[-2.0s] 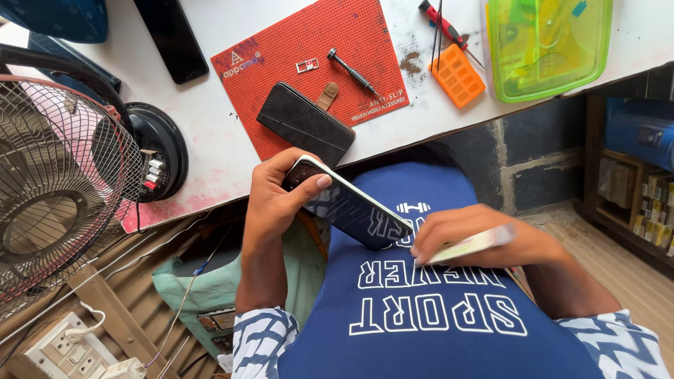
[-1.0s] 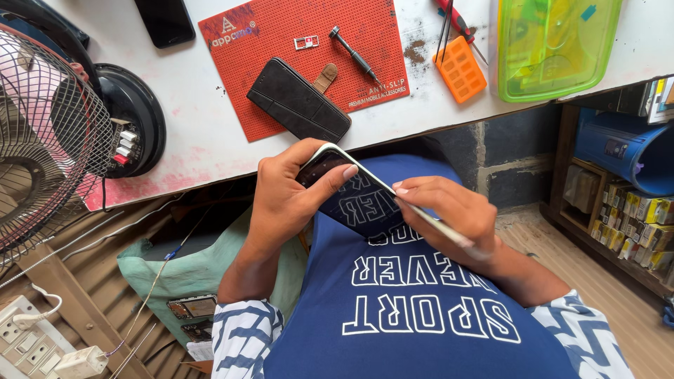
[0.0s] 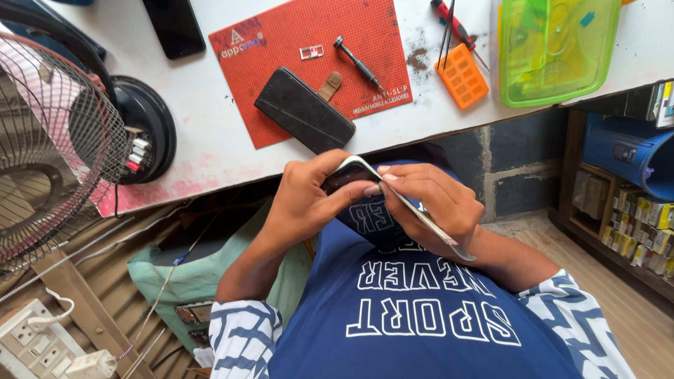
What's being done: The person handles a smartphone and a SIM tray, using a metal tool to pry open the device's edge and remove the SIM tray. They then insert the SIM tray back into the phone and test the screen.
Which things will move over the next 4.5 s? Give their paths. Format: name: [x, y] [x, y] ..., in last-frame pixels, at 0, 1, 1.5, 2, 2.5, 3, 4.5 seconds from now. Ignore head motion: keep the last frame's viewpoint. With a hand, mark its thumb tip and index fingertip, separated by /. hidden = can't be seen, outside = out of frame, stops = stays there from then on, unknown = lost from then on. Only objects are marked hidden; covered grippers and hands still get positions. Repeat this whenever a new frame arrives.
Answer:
mint green smartphone: [365, 202] [387, 218] [370, 199] [384, 204] [397, 207] [401, 210] [393, 221]
flat metal pry tool: [430, 224] [463, 211] [466, 161] [518, 166] [535, 178] [539, 179] [521, 159]
left hand: [372, 191]/[358, 180] [393, 209]/[390, 186] [370, 188]/[369, 161] [384, 186]/[387, 172] [410, 201]/[409, 182] [420, 204]/[417, 184] [419, 219]/[420, 196]
right hand: [382, 185]/[391, 178] [399, 194]/[398, 173] [488, 155]/[483, 141] [451, 194]/[447, 182] [447, 195]/[459, 174] [452, 197]/[465, 178] [452, 202]/[453, 184]

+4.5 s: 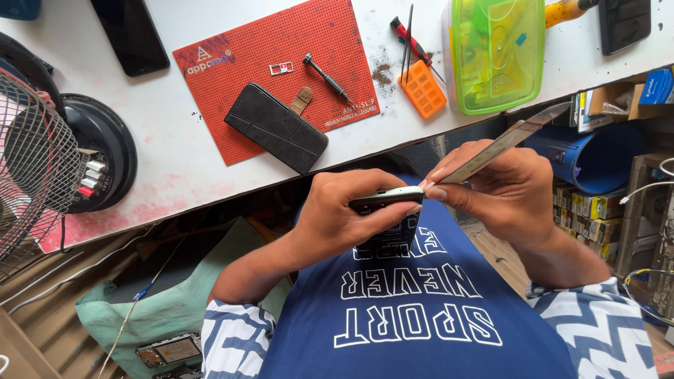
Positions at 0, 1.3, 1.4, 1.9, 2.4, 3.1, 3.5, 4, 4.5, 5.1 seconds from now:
mint green smartphone: [385, 217] [390, 215] [392, 217] [397, 215] [400, 215] [401, 214] [402, 211] [400, 207] [394, 213] hidden
flat metal pry tool: [495, 148] [499, 154] [503, 163] [477, 203] [464, 268] [487, 175] [476, 195] [448, 261] [455, 223] [409, 230]
left hand: [411, 212]/[408, 191] [416, 226]/[418, 209] [418, 227]/[421, 211] [426, 226]/[426, 209] [427, 227]/[426, 206] [428, 227]/[427, 209] [428, 224]/[426, 206] [426, 221]/[424, 202] [426, 223]/[423, 205] [446, 222]/[435, 201]
right hand: [438, 193]/[438, 176] [448, 209]/[444, 189] [450, 213]/[448, 192] [452, 222]/[449, 203] [467, 240]/[442, 212] [451, 212]/[447, 197] [445, 210]/[444, 194] [444, 222]/[431, 202] [442, 229]/[430, 201] [407, 209]/[396, 197]

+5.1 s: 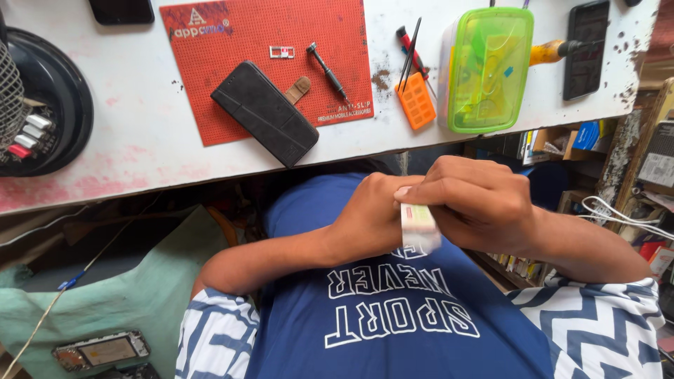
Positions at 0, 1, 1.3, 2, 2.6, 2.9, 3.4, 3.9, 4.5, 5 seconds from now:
mint green smartphone: hidden [364, 209] [361, 200] [296, 125] [288, 124] [288, 123] [291, 119] [303, 109] [298, 96] [297, 78]
flat metal pry tool: [418, 224] [474, 205] [496, 172] [411, 170] [398, 171] [404, 172] [398, 168] [383, 169] [375, 153] [376, 132]
left hand: [444, 221]/[436, 201] [370, 228]/[372, 204] [366, 209]/[364, 183] [302, 110]/[247, 63] [276, 110]/[207, 82] [277, 111]/[206, 83] [293, 107]/[215, 75] [356, 149]/[248, 82] [349, 136]/[250, 77] [327, 116]/[285, 60]
right hand: [415, 204]/[411, 191] [406, 212]/[413, 194] [418, 193]/[428, 180] [367, 168]/[367, 155] [360, 165]/[350, 146] [362, 164]/[351, 145] [363, 168]/[346, 146] [366, 174]/[350, 133] [353, 151]/[346, 117] [344, 128]/[349, 95]

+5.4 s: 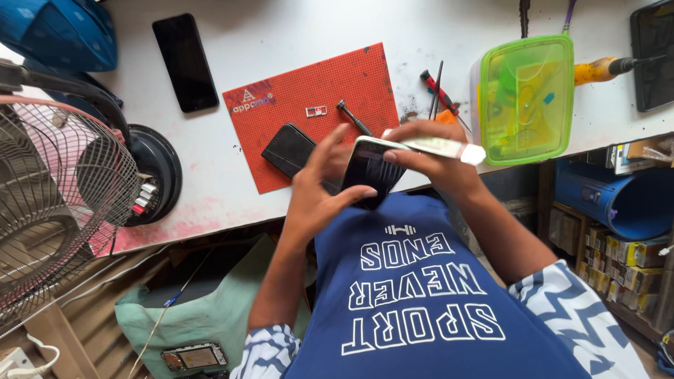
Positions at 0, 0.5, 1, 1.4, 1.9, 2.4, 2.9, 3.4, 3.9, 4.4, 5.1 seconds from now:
mint green smartphone: [374, 172] [359, 163] [358, 164] [344, 159] [384, 197] [376, 232] [381, 241] [383, 243] [379, 238] stops
flat metal pry tool: [440, 147] [483, 168] [497, 178] [491, 179] [490, 182] [440, 209] [427, 215] [418, 251] [411, 225] [422, 227] [420, 250]
left hand: [367, 191]/[336, 129] [339, 160]/[323, 134] [343, 160]/[294, 123] [325, 154]/[276, 127] [388, 212]/[386, 181] [377, 243]/[385, 218] [374, 258]/[384, 234] [375, 255]/[377, 242] [377, 250]/[381, 234] [375, 227]/[377, 238] [366, 217]/[366, 239]
right hand: [388, 155]/[387, 135] [423, 166]/[418, 152] [433, 194]/[436, 180] [429, 198]/[429, 183] [431, 186]/[435, 173] [409, 228]/[406, 214] [405, 238]/[402, 225] [410, 246]/[396, 230] [402, 239]/[400, 227] [399, 244]/[390, 229] [406, 250]/[395, 232]

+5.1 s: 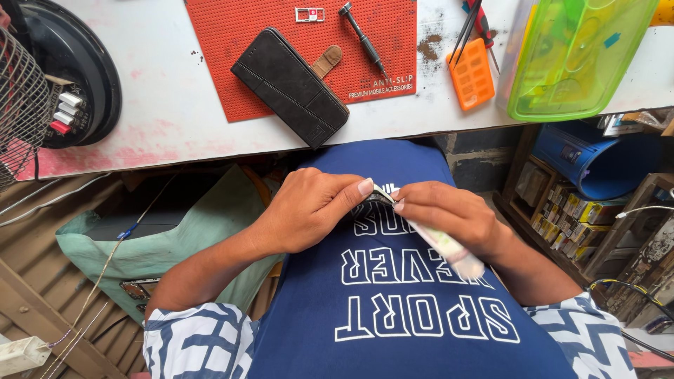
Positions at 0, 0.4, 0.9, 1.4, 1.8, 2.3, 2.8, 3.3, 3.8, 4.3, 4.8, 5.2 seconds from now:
mint green smartphone: [377, 205] [316, 168] [332, 96] [356, 109] [357, 112] [366, 118] [518, 150] outside [420, 24] [445, 50] [409, 83] [408, 88]
flat metal pry tool: [444, 245] [430, 64] [407, 23] stops
left hand: [368, 182]/[362, 205] [299, 107]/[328, 135] [298, 68]/[306, 47] [351, 96]/[347, 41] [349, 93]/[346, 39] [359, 101]/[357, 45] [413, 170]/[387, 201] outside outside [430, 85]/[424, 18] [401, 117]/[391, 60] [407, 120]/[398, 66]
right hand: [409, 223]/[400, 202] [408, 107]/[430, 67] [337, 146]/[349, 59] [359, 133]/[360, 36] [360, 132]/[363, 40] [368, 138]/[375, 41] [481, 113]/[448, 77] [530, 28]/outside outside [431, 111]/outside [411, 136]/[434, 37] [414, 141]/[440, 42]

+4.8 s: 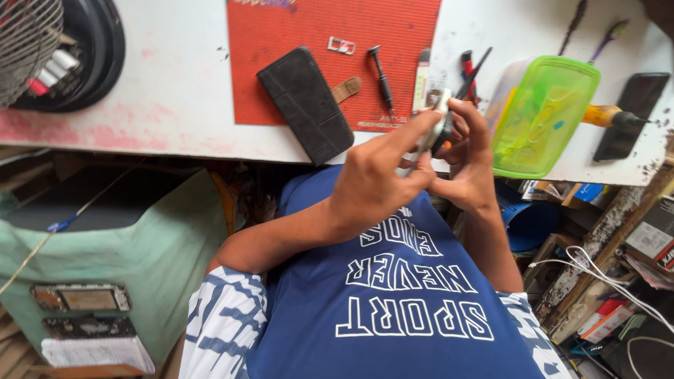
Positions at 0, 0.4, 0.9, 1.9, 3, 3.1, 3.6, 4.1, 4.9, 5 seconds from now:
mint green smartphone: [435, 132] [431, 135] [410, 152] [382, 175] [389, 184] [390, 182] [392, 187] [392, 185] [373, 157] [374, 154]
black tweezers: [473, 74] [473, 74] [473, 74] [473, 74] [471, 178] [466, 185] [446, 211] [462, 225] [475, 109] [474, 113]
left hand: [428, 155]/[436, 110] [431, 159]/[440, 116] [423, 159]/[444, 94] [389, 159]/[399, 124] [401, 174]/[409, 134] [403, 175]/[410, 137] [407, 188]/[417, 147] [407, 183]/[414, 145] [378, 147]/[372, 112] [372, 128]/[371, 97]
right hand: [418, 175]/[456, 103] [420, 180]/[455, 108] [414, 178]/[440, 102] [434, 138]/[459, 92] [424, 177]/[453, 158] [422, 180]/[450, 163] [411, 188]/[435, 174] [420, 200]/[451, 189] [456, 106]/[465, 99] [454, 109]/[461, 100]

